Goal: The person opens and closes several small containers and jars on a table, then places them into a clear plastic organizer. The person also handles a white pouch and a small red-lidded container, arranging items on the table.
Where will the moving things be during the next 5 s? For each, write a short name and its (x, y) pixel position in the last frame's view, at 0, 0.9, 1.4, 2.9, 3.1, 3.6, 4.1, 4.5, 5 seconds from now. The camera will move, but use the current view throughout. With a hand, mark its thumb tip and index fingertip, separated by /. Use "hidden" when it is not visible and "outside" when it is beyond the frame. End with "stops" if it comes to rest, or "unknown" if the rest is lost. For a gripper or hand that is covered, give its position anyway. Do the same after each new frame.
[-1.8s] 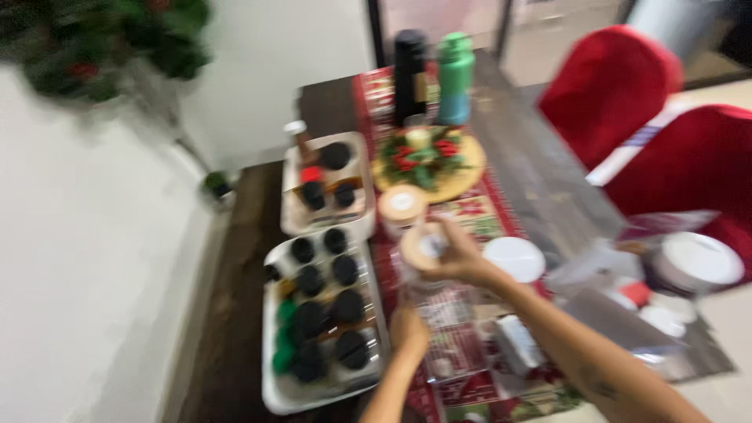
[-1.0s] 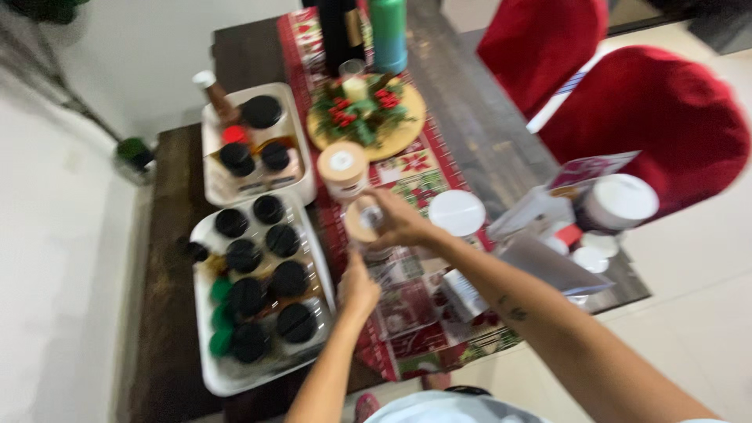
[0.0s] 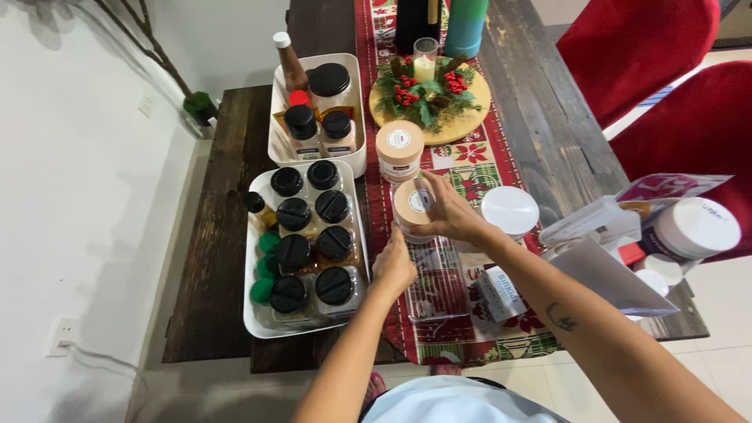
peach-lidded jar: (399, 149) (399, 149) (399, 149) (399, 149) (397, 149) (400, 131) (442, 167) (419, 267) (391, 271)
clear plastic organizer: (431, 268) (430, 267) (430, 266) (433, 269) (433, 270) (434, 270) (432, 272) (431, 296) (432, 294)
left hand: (404, 262)/(388, 220) (402, 263)/(386, 219) (402, 263)/(387, 219) (402, 266)/(388, 222) (402, 268)/(388, 223) (404, 271)/(388, 227) (421, 260)/(385, 212) (415, 272)/(384, 224) (405, 283)/(387, 243)
right hand: (415, 232)/(424, 169) (413, 233)/(421, 170) (412, 233)/(421, 170) (415, 153)/(436, 120) (393, 164)/(411, 109) (391, 148)/(409, 94) (456, 175)/(461, 95) (444, 274)/(450, 190) (428, 286)/(432, 206)

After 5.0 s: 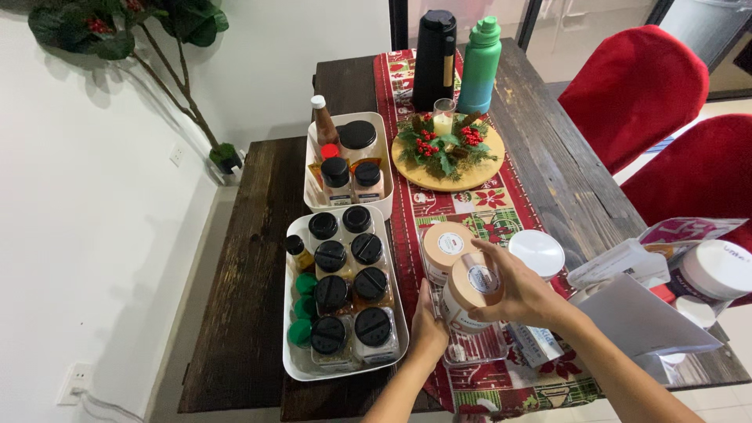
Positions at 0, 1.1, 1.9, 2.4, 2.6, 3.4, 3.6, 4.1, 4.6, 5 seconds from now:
peach-lidded jar: (472, 291) (470, 298) (475, 289) (452, 260) stops
clear plastic organizer: (470, 330) (468, 334) (472, 331) (463, 316) (458, 305) (451, 289) (451, 292) (449, 294) (450, 301) (451, 303)
white jar with green letters: (533, 257) (533, 257) (533, 257) (533, 257) (533, 257) (533, 257) (528, 252) (515, 225) (442, 225) (427, 226)
left hand: (442, 320)/(422, 279) (447, 322)/(425, 279) (448, 323)/(427, 280) (435, 308)/(419, 262) (432, 297)/(412, 256) (446, 293)/(414, 249) (450, 290)/(414, 248) (454, 295)/(408, 259) (453, 302)/(402, 269) (438, 309)/(399, 276)
right hand: (476, 318)/(473, 240) (461, 333)/(458, 262) (471, 308)/(484, 258) (481, 264)/(482, 248) (474, 252)/(472, 240) (482, 246)/(492, 213) (508, 265)/(528, 213) (497, 238)/(524, 185) (423, 238)/(437, 171) (407, 242)/(426, 175)

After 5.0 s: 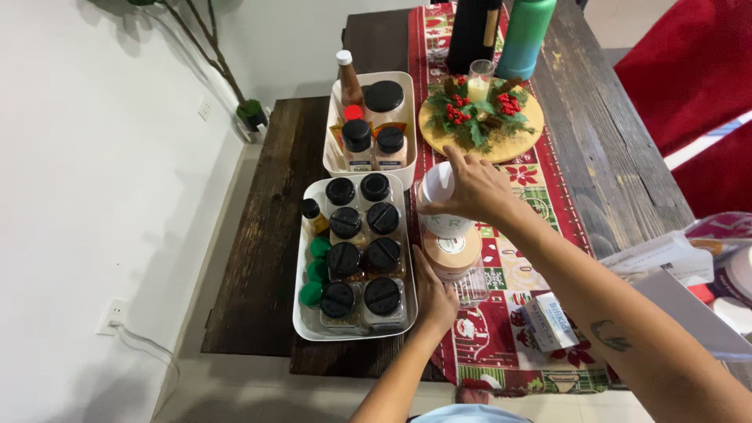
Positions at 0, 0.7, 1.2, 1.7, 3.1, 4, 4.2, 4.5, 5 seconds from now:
clear plastic organizer: (462, 281) (461, 274) (452, 271) (463, 283) (432, 270) stops
small Bifikids box: (548, 322) (547, 307) (507, 282) (473, 267) (432, 280) (465, 287) stops
white envelope: (687, 315) (687, 315) (687, 315) (687, 315) (687, 315) outside (748, 336) (606, 326) (575, 327)
left hand: (448, 285)/(412, 248) (464, 294)/(431, 253) (470, 286)/(464, 257) (450, 292)/(425, 250) (471, 320)/(481, 274) (603, 330)/(581, 271) (619, 338)/(594, 295) (551, 332)/(544, 319) (527, 326)/(508, 300)
right hand: (423, 215)/(451, 146) (550, 313)/(556, 269) (517, 267)/(503, 230) (490, 273)/(476, 230) (550, 328)/(554, 332) outside (703, 306)/(703, 288) (645, 323)/(625, 317) (648, 327)/(647, 309)

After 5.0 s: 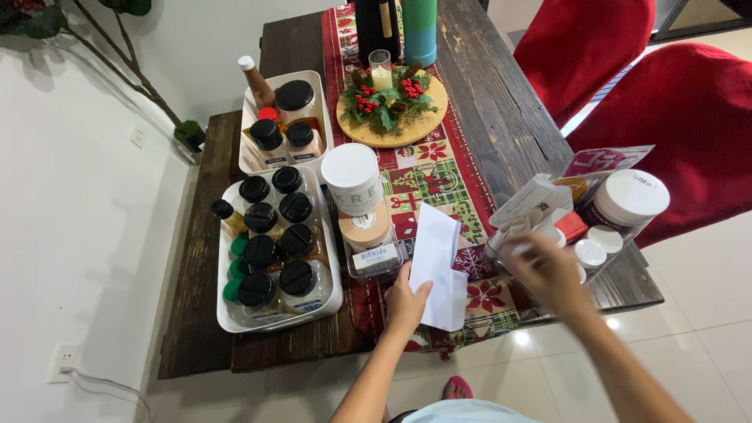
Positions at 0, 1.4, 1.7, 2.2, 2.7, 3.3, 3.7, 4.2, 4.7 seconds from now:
white envelope: (438, 268) (420, 313) stops
long printed receipt: (526, 200) (485, 206) (451, 242) (437, 258) stops
left hand: (431, 283)/(415, 263) (432, 227)/(416, 205) (434, 260)/(417, 232) (412, 271)/(403, 248) (409, 273)/(400, 248) (412, 276)/(402, 251) (412, 277)/(401, 252) (412, 279)/(403, 256) (413, 280)/(403, 259)
right hand: (510, 258)/(508, 244) (537, 155)/(536, 147) (481, 189)/(482, 178) (470, 214)/(462, 199) (473, 201)/(468, 201) (469, 201)/(463, 203) stops

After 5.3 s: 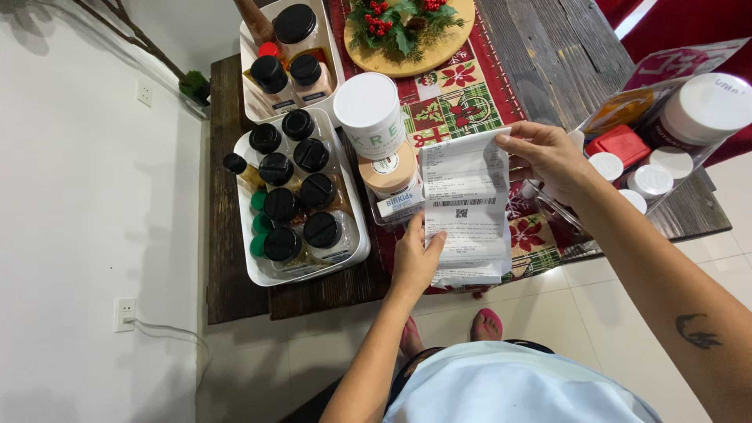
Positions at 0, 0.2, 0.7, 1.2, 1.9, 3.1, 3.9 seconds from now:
long printed receipt: (466, 208) (466, 207) (466, 208) (465, 209) (474, 206) (476, 209) (478, 218)
left hand: (443, 233)/(431, 209) (444, 232)/(431, 210) (444, 232)/(432, 210) (443, 232)/(430, 209) (433, 204)/(421, 188) (436, 189)/(423, 169) (438, 193)/(426, 175)
right hand: (502, 139)/(494, 141) (502, 139)/(494, 141) (501, 140)/(493, 143) (503, 140)/(494, 144) (507, 144)/(499, 150) (506, 147)/(497, 155) (506, 161)/(497, 158)

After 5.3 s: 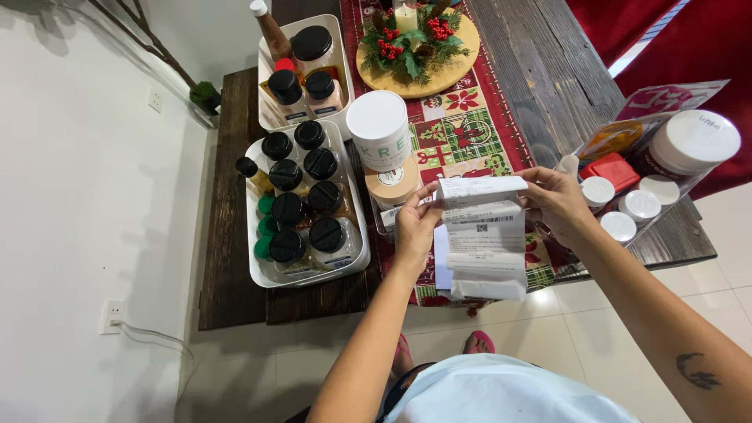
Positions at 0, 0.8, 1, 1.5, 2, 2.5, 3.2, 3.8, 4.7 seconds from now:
long printed receipt: (484, 236) (473, 228) (473, 229) (470, 231) (472, 237) (474, 230) (482, 252) stops
folded paper receipt: (568, 168) (568, 168) (568, 168) (568, 168) (568, 168) (568, 168) (546, 194) (518, 181) (493, 199)
left hand: (443, 205)/(438, 184) (436, 208)/(433, 180) (436, 211)/(434, 182) (437, 211)/(432, 185) (441, 230)/(427, 198) (485, 290)/(475, 237) (459, 247)/(458, 221) (469, 214)/(460, 197) (450, 228)/(447, 215)
right hand: (518, 182)/(514, 181) (515, 184)/(509, 185) (514, 184)/(510, 185) (513, 186)/(508, 188) (508, 191)/(505, 193) (501, 207)/(500, 180) (541, 183)/(542, 171) (548, 163)/(544, 160) (521, 189)/(518, 184)

